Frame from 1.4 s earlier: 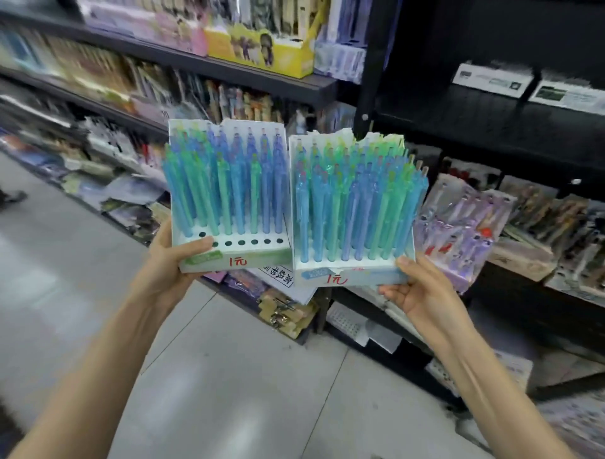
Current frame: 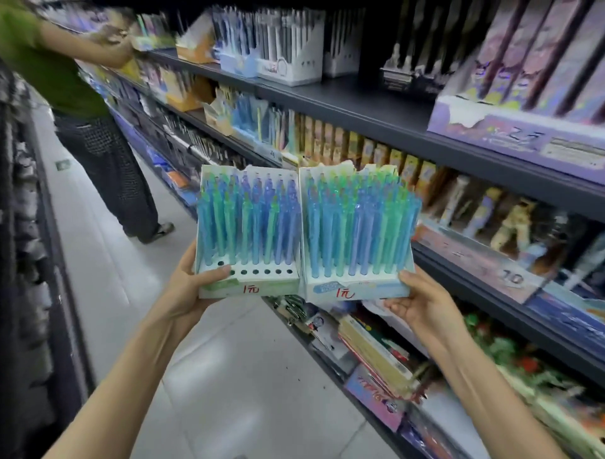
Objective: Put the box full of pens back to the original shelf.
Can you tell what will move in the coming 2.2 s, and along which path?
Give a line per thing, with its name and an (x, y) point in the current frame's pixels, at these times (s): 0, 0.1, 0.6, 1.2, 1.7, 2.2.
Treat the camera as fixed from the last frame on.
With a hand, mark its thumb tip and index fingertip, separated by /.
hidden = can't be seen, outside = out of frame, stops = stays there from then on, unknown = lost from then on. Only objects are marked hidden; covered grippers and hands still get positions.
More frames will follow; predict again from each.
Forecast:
green-fronted display box of blue and green pens: (250, 232) (230, 206) (196, 101) (242, 45) (305, 58) (335, 57)
blue-fronted display box of blue and green pens: (358, 233) (332, 213) (277, 105) (328, 56) (379, 70) (390, 72)
left hand: (238, 275)/(227, 236) (212, 242)/(211, 208) (177, 122)/(193, 113) (225, 79)/(233, 54) (279, 78)/(296, 59) (314, 71)/(318, 58)
right hand: (394, 271)/(384, 260) (361, 251)/(356, 241) (291, 139)/(293, 136) (330, 92)/(330, 85) (375, 99)/(379, 99) (385, 87)/(406, 102)

